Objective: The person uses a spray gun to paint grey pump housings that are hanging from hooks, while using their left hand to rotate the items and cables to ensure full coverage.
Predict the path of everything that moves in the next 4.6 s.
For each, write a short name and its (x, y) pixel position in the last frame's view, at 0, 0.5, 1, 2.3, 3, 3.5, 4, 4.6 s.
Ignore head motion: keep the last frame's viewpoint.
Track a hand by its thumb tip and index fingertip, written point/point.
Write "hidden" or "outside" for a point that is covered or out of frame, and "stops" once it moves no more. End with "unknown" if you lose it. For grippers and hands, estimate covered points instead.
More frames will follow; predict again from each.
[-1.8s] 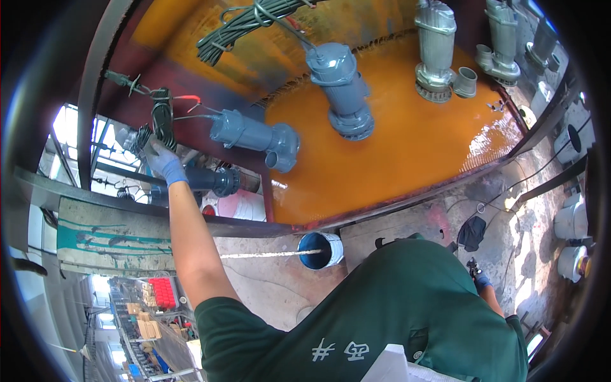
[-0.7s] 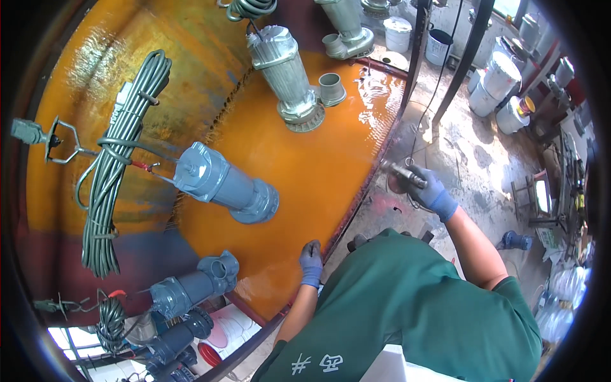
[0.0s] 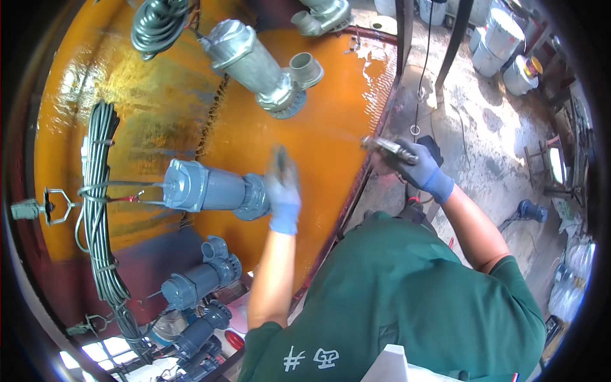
metal spray gun: (387, 148) (384, 141) (385, 146) (387, 119) (398, 106) (408, 115) (410, 100) (397, 118)
silver-grey pump housing: (256, 69) (261, 73) (264, 73) (259, 73) (246, 74) (259, 81) (237, 94) (231, 88)
left hand: (286, 166)/(275, 149) (250, 42)/(234, 22) (235, 53)/(223, 35) (213, 66)/(201, 57) (180, 74)/(176, 71) (189, 64)/(186, 71) (172, 70)/(174, 73) (179, 55)/(168, 67)
right hand: (388, 162)/(390, 154) (384, 153)/(387, 150) (388, 150)/(390, 149) (389, 128)/(390, 127) (400, 117)/(401, 115) (414, 122)/(416, 120) (412, 112)/(412, 115) (401, 124)/(399, 125)

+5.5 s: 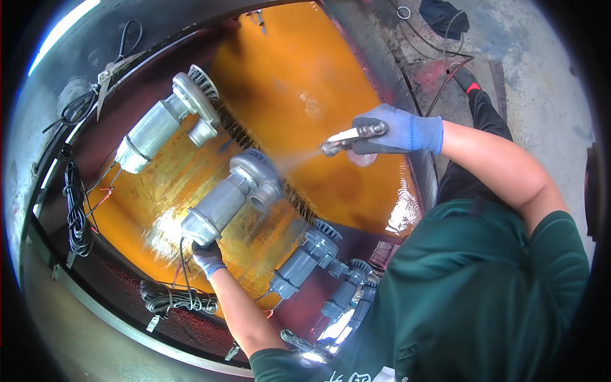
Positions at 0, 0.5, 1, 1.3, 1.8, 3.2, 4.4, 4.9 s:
metal spray gun: (353, 138) (344, 161) (354, 185) (342, 182) (349, 190) (375, 121) (337, 144) (325, 182)
silver-grey pump housing: (229, 199) (243, 205) (248, 212) (243, 207) (236, 208) (240, 192) (240, 203) (232, 220)
left hand: (193, 236)/(195, 224) (202, 264)/(207, 246) (205, 256)/(213, 242) (211, 247)/(212, 237) (207, 246)/(205, 234) (222, 232)/(204, 225) (202, 237)/(201, 226) (193, 271)/(191, 274)
right hand: (360, 152)/(365, 145) (348, 174)/(354, 163) (364, 189)/(369, 175) (355, 193)/(360, 178) (358, 191)/(358, 176) (377, 125)/(375, 131) (340, 164)/(350, 148) (336, 197)/(334, 179)

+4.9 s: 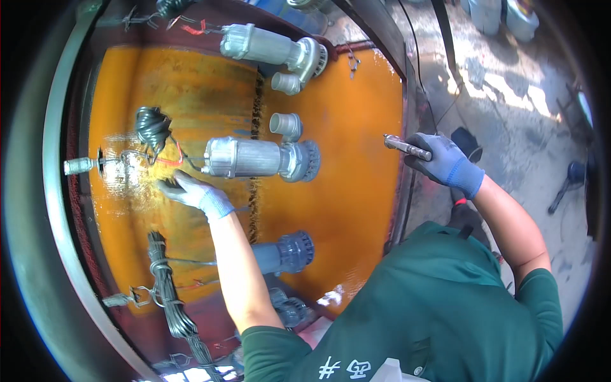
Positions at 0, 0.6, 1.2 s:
metal spray gun: (407, 148) (359, 134) (389, 146)
silver-grey pump housing: (260, 159) (247, 182) (247, 171)
coiled black power cable: (153, 129) (159, 129) (151, 148)
left hand: (175, 173)/(160, 180) (144, 135)/(140, 123) (141, 189)/(138, 174)
right hand: (410, 161)/(412, 150) (364, 155)/(376, 137) (394, 162)/(402, 142)

